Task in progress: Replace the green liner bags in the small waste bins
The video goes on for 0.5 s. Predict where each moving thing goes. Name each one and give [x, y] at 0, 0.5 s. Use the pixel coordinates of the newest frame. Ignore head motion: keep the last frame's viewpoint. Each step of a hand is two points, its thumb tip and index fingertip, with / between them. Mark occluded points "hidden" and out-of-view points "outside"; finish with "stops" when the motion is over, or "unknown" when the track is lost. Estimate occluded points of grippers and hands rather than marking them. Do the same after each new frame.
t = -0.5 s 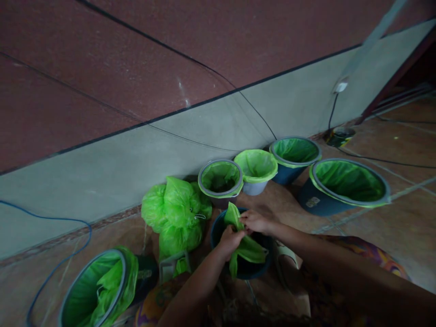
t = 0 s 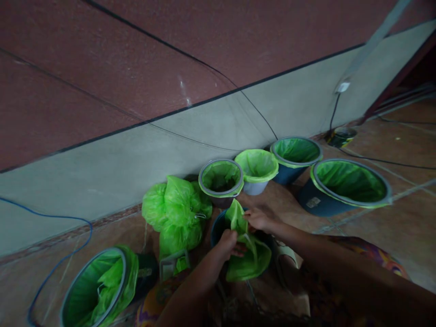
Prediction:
green plastic liner bag: [246, 249] [245, 239]
left hand: [242, 233]/[246, 236] [213, 228]/[212, 217]
right hand: [238, 217]/[240, 223] [251, 214]/[248, 205]

